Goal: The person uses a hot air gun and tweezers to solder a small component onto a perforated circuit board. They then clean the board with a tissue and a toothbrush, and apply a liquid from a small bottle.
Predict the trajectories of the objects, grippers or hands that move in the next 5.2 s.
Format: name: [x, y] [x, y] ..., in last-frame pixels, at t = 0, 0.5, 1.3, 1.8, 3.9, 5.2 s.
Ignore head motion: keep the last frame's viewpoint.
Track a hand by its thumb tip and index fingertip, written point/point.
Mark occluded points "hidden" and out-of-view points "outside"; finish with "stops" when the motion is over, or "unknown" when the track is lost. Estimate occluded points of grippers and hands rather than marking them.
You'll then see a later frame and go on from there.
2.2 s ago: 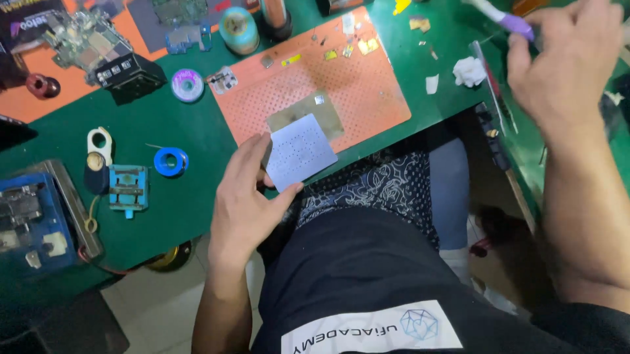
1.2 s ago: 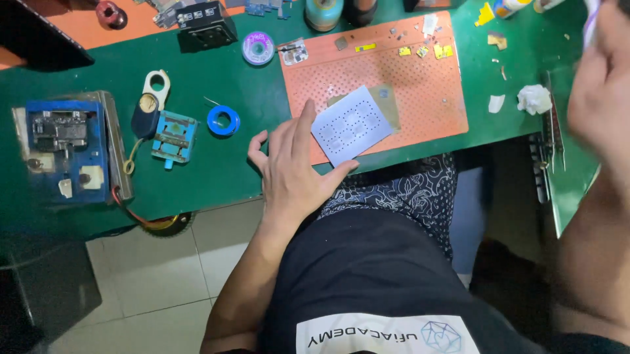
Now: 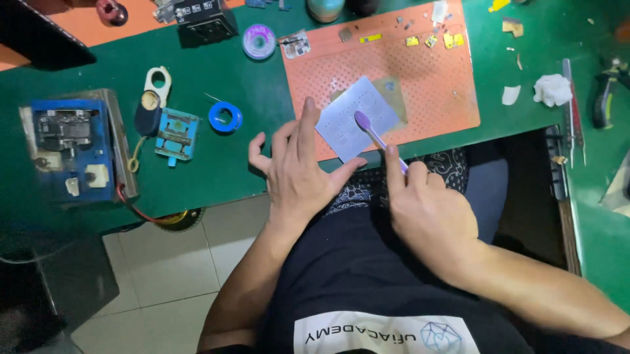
perforated metal stencil: [356, 119] [357, 116] [359, 120] [357, 117] [336, 140] [243, 151]
purple and white toothbrush: [389, 152] [398, 143] [388, 143] [389, 130] [587, 77] [572, 99]
crumpled white tissue: [552, 90] [552, 90] [552, 90] [552, 90] [552, 90] [377, 130]
blue solder wire spool: [224, 117] [224, 117] [224, 117] [224, 117] [222, 117] [201, 81]
stained beige square pad: [379, 100] [379, 100] [379, 100] [379, 100] [379, 100] [332, 133]
left hand: [367, 158]/[310, 103] [353, 158]/[304, 106] [356, 164]/[298, 106] [354, 164]/[295, 104] [238, 146]/[225, 124] [273, 185]/[196, 155]
right hand: [405, 187]/[393, 146] [416, 181]/[400, 136] [406, 173]/[391, 130] [408, 164]/[393, 119] [564, 89]/[585, 58] [371, 133]/[377, 118]

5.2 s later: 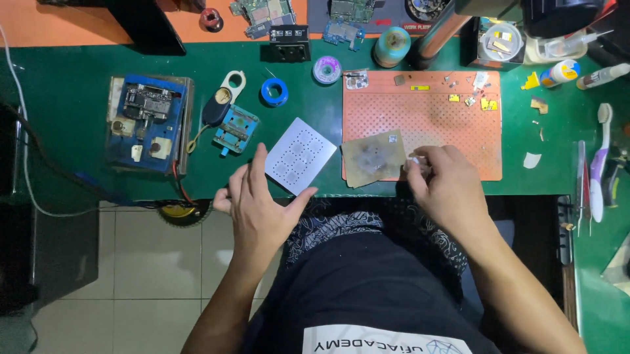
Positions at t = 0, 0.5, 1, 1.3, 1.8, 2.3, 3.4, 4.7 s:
perforated metal stencil: [299, 156] [292, 163] [279, 165] [272, 165] [278, 165] [191, 195] [219, 171] [291, 178]
crumpled white tissue: [417, 163] [454, 161] [277, 141] [271, 134] [262, 159] [254, 183] [317, 119] hidden
stained beige square pad: [374, 158] [402, 156] stops
left hand: [315, 192]/[260, 150] [323, 202]/[268, 172] [287, 197]/[287, 197] [278, 196]/[281, 198] [282, 195]/[284, 197] [167, 233]/[172, 240] [192, 202]/[188, 204] [267, 199]/[267, 205]
right hand: [410, 165]/[416, 154] [437, 157]/[457, 152] [291, 150]/[284, 146] [280, 153]/[275, 147] [306, 167]/[296, 164] [265, 193]/[258, 195] [324, 136]/[319, 128] [265, 204]/[266, 205]

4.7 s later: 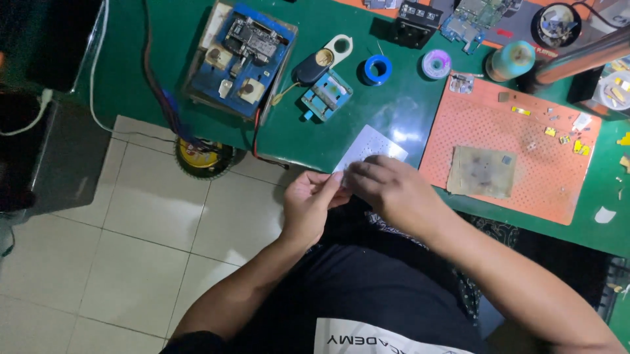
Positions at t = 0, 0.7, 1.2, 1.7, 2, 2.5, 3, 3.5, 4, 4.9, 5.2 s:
perforated metal stencil: [368, 159] [354, 176] [352, 152] [360, 151] [360, 151] [357, 151] [334, 173] [425, 189] outside outside [605, 225]
crumpled white tissue: hidden [395, 88] [397, 181] [380, 169] [386, 145] [379, 122] [402, 111] [400, 105] stops
left hand: [338, 173]/[332, 179] [325, 197]/[316, 195] [321, 174]/[312, 176] [354, 184]/[357, 204] [358, 184]/[364, 204] [359, 187]/[364, 205] [332, 213]/[328, 240] [405, 210]/[351, 210] [610, 209]/[504, 210] outside/[550, 247] outside/[545, 157]
right hand: [353, 177]/[350, 179] [403, 102]/[391, 100] [411, 201]/[393, 197] [390, 173]/[386, 165] [392, 156]/[390, 152] [380, 137]/[379, 133] [421, 129]/[411, 111] [438, 245]/[576, 84] outside outside outside

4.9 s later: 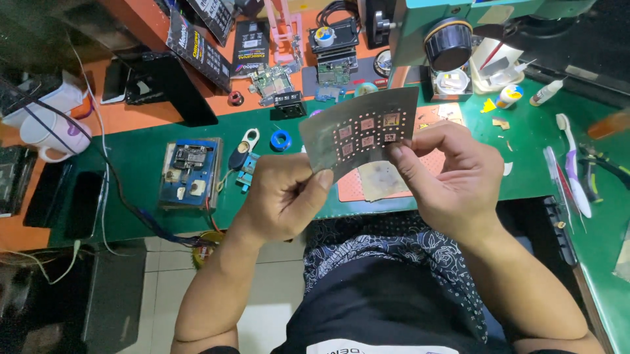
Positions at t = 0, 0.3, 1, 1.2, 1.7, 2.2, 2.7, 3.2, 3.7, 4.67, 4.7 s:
perforated metal stencil: [359, 133] [343, 177] [341, 163] [255, 155] [302, 183] [301, 172] stops
tiny square chip: [401, 160] [401, 160] [401, 160] [401, 160] [403, 160] [413, 158] [427, 156] [426, 161] [427, 161] [397, 169] [397, 169]
left hand: [326, 175]/[300, 201] [260, 143]/[305, 156] [311, 175]/[242, 129] [240, 180]/[211, 167] [286, 198]/[298, 194] [360, 172]/[367, 162] [418, 150]/[419, 138] [421, 156]/[421, 137] [420, 159]/[421, 139] [268, 135]/[256, 127] [264, 136]/[254, 126]
right hand: [398, 147]/[406, 153] [405, 168]/[387, 167] [345, 178]/[346, 170] [433, 135]/[430, 141] [410, 161]/[410, 156] [407, 168]/[413, 162] [438, 140]/[446, 134] [440, 142]/[445, 135] [441, 146]/[446, 140] [403, 173]/[399, 163] [404, 173]/[400, 162]

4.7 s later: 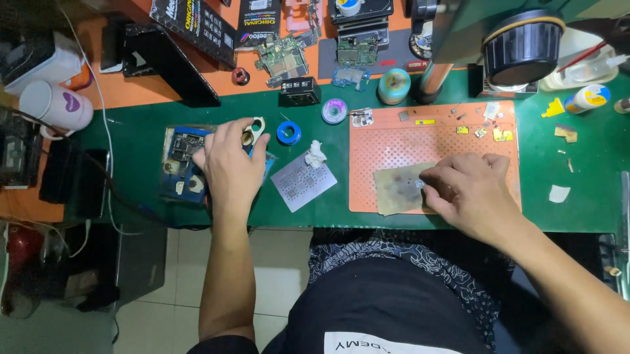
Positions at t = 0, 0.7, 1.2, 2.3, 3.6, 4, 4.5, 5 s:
purple and white toothbrush: outside outside outside outside hidden [594, 131] [441, 231] [438, 228]
tiny square chip: [419, 184] [424, 182] [424, 182] hidden [398, 183] hidden hidden hidden
small dropper bottle: [624, 106] [624, 106] outside outside stops
left hand: [266, 136]/[255, 124] [311, 182]/[308, 168] [383, 198]/[386, 197] [424, 198]/[420, 196] [395, 186]/[397, 176] [397, 177]/[394, 164] [415, 177]/[405, 147] [412, 176]/[399, 145]
right hand: [427, 191]/[424, 177] [607, 187]/[620, 203] outside outside unknown

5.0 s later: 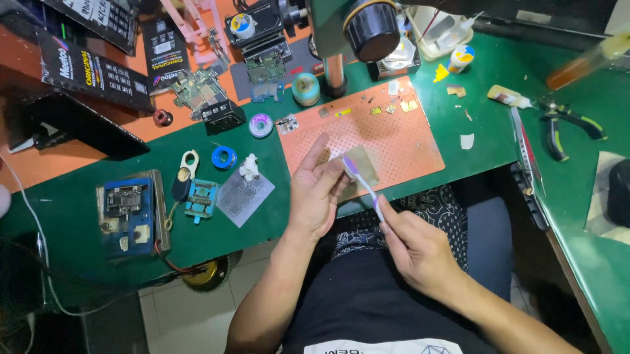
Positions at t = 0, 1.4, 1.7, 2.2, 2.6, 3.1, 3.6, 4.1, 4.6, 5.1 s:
purple and white toothbrush: [376, 201] [382, 203] [380, 205] [375, 204] [376, 201] [369, 212] [369, 209] [393, 198] [545, 136] [520, 108]
tiny square chip: hidden [346, 170] [346, 175] hidden hidden hidden hidden [323, 168] [322, 173] hidden
left hand: [344, 162]/[327, 138] [344, 172]/[313, 136] [338, 173]/[317, 140] [340, 172]/[311, 139] [337, 171]/[313, 142] [337, 171]/[311, 141] [335, 170]/[308, 142] [320, 169]/[294, 140] [316, 176]/[285, 143] [322, 191]/[296, 156]
right hand: [384, 221]/[377, 196] [392, 226]/[390, 199] [390, 230]/[387, 202] [385, 230]/[378, 203] [381, 230]/[380, 203] [377, 232]/[377, 205] [374, 230]/[368, 207] [400, 219]/[397, 198] [535, 159]/[552, 133] [485, 129]/[493, 119]

